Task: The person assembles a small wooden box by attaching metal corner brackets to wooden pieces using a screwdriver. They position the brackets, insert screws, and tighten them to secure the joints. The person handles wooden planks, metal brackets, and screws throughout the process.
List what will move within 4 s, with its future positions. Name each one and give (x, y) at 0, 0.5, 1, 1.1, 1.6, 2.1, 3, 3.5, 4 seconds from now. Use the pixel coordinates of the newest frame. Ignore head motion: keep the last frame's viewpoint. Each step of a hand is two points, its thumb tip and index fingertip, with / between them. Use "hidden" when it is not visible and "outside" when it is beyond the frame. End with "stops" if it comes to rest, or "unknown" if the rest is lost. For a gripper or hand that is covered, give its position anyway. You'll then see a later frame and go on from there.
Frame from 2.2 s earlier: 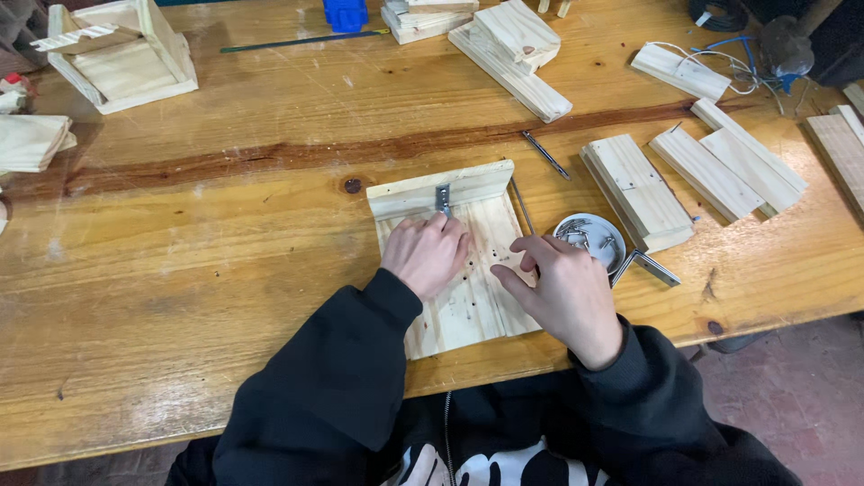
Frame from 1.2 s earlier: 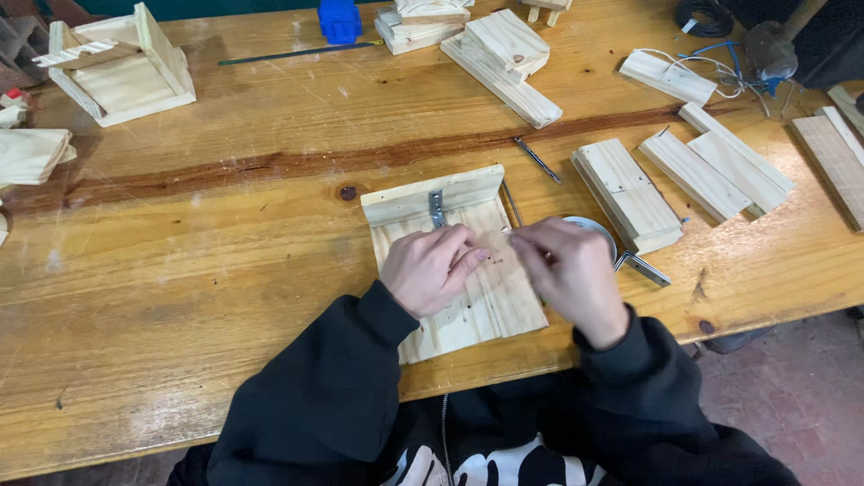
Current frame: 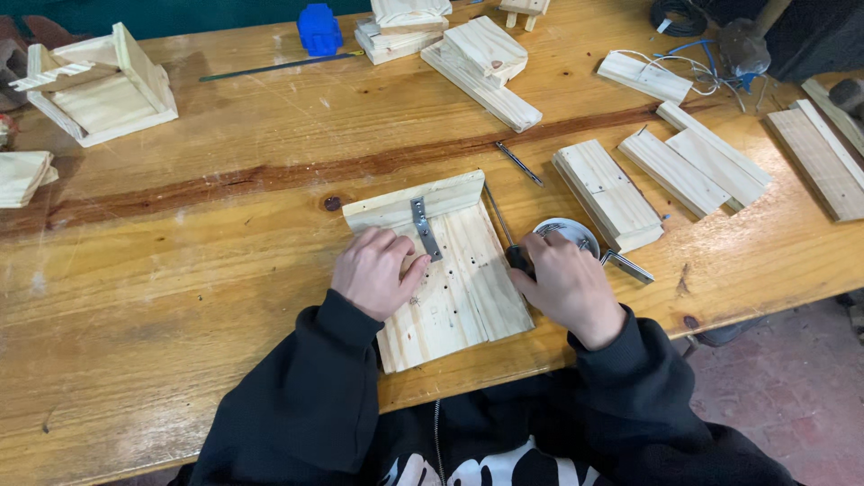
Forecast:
black and green screwdriver: (510, 244) (506, 244) (530, 212) (532, 208) (448, 203) (428, 180) (416, 177) stops
left hand: (426, 261)/(407, 258) (424, 264)/(407, 255) (424, 267)/(411, 248) (425, 265)/(409, 250) (428, 263)/(416, 245) (427, 262)/(421, 240) (426, 262)/(422, 240) (427, 264)/(419, 249) (428, 264)/(416, 246)
right hand: (517, 276)/(525, 251) (518, 283)/(530, 255) (569, 224)/(589, 197) (590, 218)/(614, 194) (495, 165)/(513, 128) (453, 133)/(462, 99) (451, 140)/(430, 73) (417, 132)/(419, 97) (414, 127)/(422, 94)

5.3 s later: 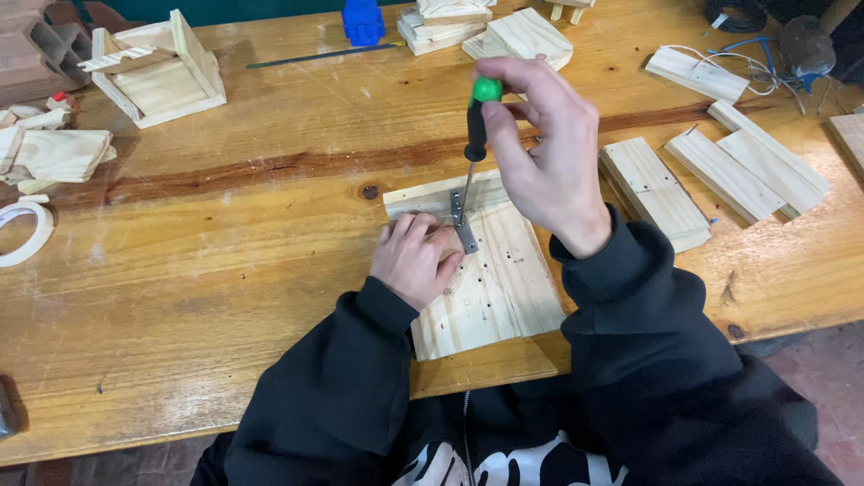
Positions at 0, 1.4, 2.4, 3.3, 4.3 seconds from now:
black and green screwdriver: (474, 157) (459, 168) (467, 164) stops
right hand: (495, 102)/(480, 71) (452, 112)/(443, 92) (474, 96)/(450, 85) (490, 98)/(461, 73) (493, 89)/(467, 75)

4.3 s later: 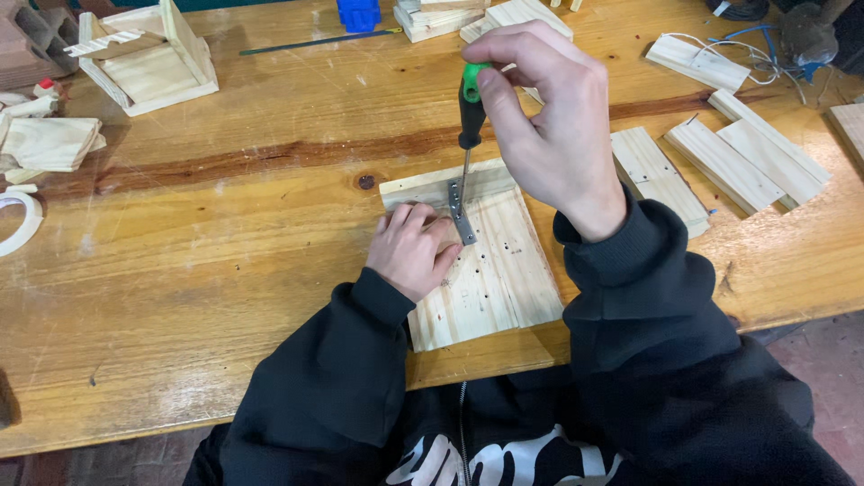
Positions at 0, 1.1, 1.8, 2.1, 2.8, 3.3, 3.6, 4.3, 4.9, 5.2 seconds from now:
black and green screwdriver: (468, 146) (575, 149) (564, 186) (544, 213) stops
narrow wooden plank with metal bracket: (452, 186) (452, 186) (452, 186) (452, 186) (452, 186) (452, 186) (452, 186) (452, 183) (456, 176) (434, 147)
square wooden board with holes: (477, 267) (477, 267) (477, 267) (477, 267) (477, 267) (477, 267) (477, 267) (477, 267) (475, 263) (465, 233)
small metal screw: (459, 215) hidden hidden hidden (504, 255) hidden hidden hidden hidden hidden
left hand: (459, 247)/(446, 227) (459, 220)/(456, 217) (472, 221)/(468, 215) (476, 228)/(474, 223) (499, 252)/(510, 250) (433, 195)/(425, 169) (450, 196)/(419, 145) (445, 201)/(428, 179) (454, 196)/(436, 177) (431, 176)/(399, 170)
right hand: (492, 72)/(465, 57) (642, 86)/(644, 48) (583, 205)/(609, 200) (546, 258)/(559, 240) (512, 258)/(507, 256) (594, 218)/(598, 216) (600, 235)/(599, 229) (486, 323)/(485, 291) (479, 342)/(470, 298) (462, 302)/(468, 266)

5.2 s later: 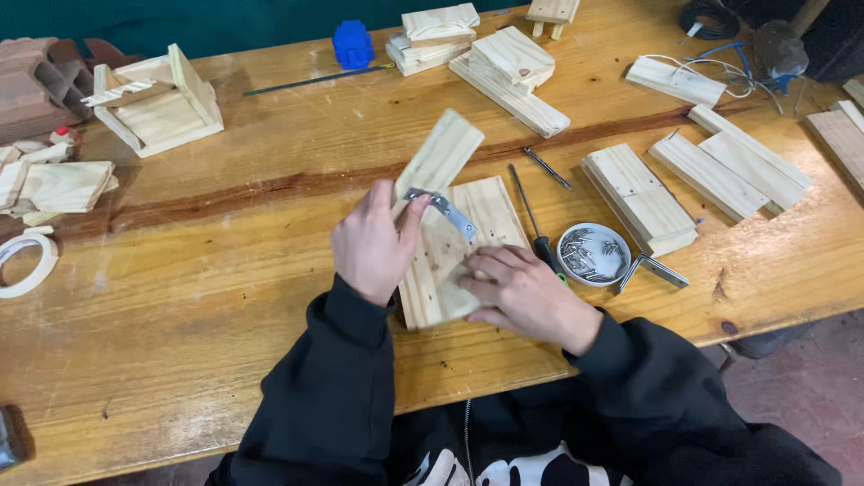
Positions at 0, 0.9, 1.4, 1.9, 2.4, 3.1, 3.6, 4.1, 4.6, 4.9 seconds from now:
black and green screwdriver: (537, 234) (537, 234) (535, 231) (542, 234) (541, 247) (505, 256) stops
narrow wooden plank with metal bracket: (427, 173) (417, 185) (408, 185) (409, 185) (403, 183) (399, 184) (399, 184) (394, 184) stops
square wooden board with holes: (460, 252) (447, 203) stops
small metal screw: (435, 198) (423, 217) (416, 216) (416, 214) (410, 213) (403, 213) stops
left hand: (425, 200)/(395, 196) (411, 218)/(380, 217) (403, 216)/(375, 218) (403, 216)/(378, 216) (397, 216)/(375, 210) stops
right hand: (461, 319)/(465, 284) (478, 263)/(489, 267) (537, 265)/(552, 248) (550, 256)/(561, 249) (566, 274)/(565, 251) (542, 277)/(524, 258) (533, 272)/(526, 278) (524, 276)/(520, 247) (526, 269)/(525, 255) (535, 264)/(529, 276)

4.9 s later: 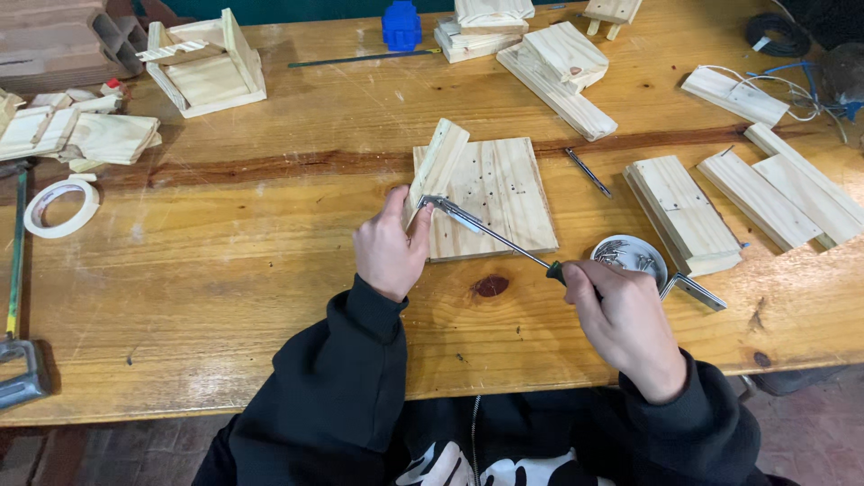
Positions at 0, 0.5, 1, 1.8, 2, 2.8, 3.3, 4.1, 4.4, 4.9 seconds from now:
black and green screwdriver: (540, 262) (540, 262) (539, 262) (539, 260) (539, 258) (538, 261) (550, 260) (569, 256) (583, 245) (583, 245)
narrow wooden plank with metal bracket: (433, 173) (434, 173) (432, 175) (430, 173) (430, 173) (428, 173) (428, 170) (465, 189) (508, 203) (533, 224)
small metal screw: (437, 200) (437, 200) (435, 201) (435, 199) (434, 198) (434, 198) (437, 199) (474, 217) (510, 232) (529, 251)
left hand: (427, 207)/(410, 192) (427, 208)/(409, 194) (427, 210)/(409, 194) (423, 206)/(403, 189) (424, 205)/(404, 189) (422, 204)/(404, 187) (421, 202)/(412, 193) (456, 222)/(449, 209) (492, 238)/(484, 221) (512, 254)/(505, 234)
right hand: (572, 271)/(562, 282) (559, 276)/(562, 261) (557, 278)/(563, 264) (571, 270)/(565, 273) (560, 275)/(567, 263) (560, 281)/(564, 258) (569, 281)/(562, 258) (565, 262)/(578, 262) (555, 261)/(557, 252) (533, 261)/(539, 258)

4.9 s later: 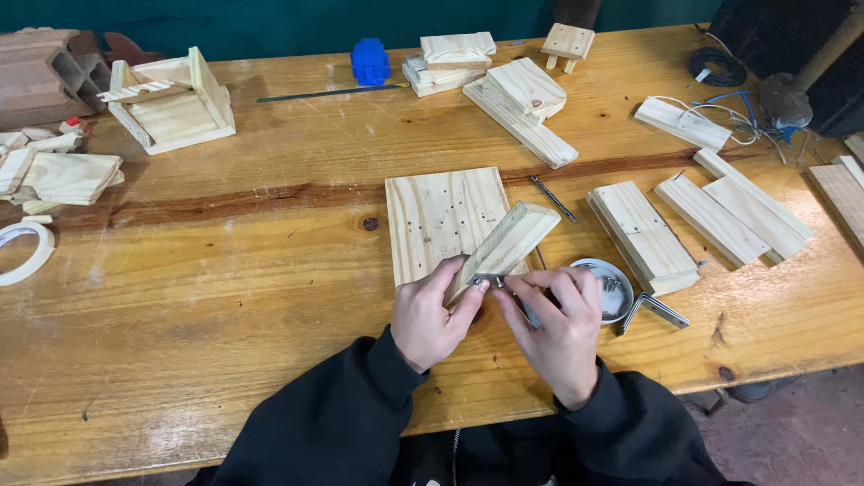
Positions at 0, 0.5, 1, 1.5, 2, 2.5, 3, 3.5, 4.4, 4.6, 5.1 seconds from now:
black and green screwdriver: (544, 265) (544, 265) (544, 265) (544, 265) (544, 265) (544, 265) (552, 278) (549, 272) (548, 245) (543, 258) (510, 311)
narrow wooden plank with metal bracket: (501, 252) (501, 256) (501, 255) (473, 238) (442, 230) (440, 228) (438, 226) (439, 224) (425, 215) (427, 213) (407, 205)
left hand: (481, 283)/(474, 263) (481, 286)/(474, 264) (482, 285)/(476, 263) (457, 270)/(444, 249) (432, 259)/(419, 245) (433, 260)/(417, 245) (432, 257)/(417, 240) (433, 256)/(417, 241) (421, 248)/(405, 234) (420, 247)/(406, 233) (401, 239)/(388, 225)
right hand: (502, 289)/(508, 286) (501, 285)/(504, 286) (507, 289)/(508, 292) (599, 267)/(604, 260) (595, 283)/(588, 275) (586, 284)/(583, 279) (543, 307)/(558, 291) (544, 290)/(554, 288) (557, 275)/(559, 246) (554, 281)/(545, 261) (526, 330)/(513, 311)

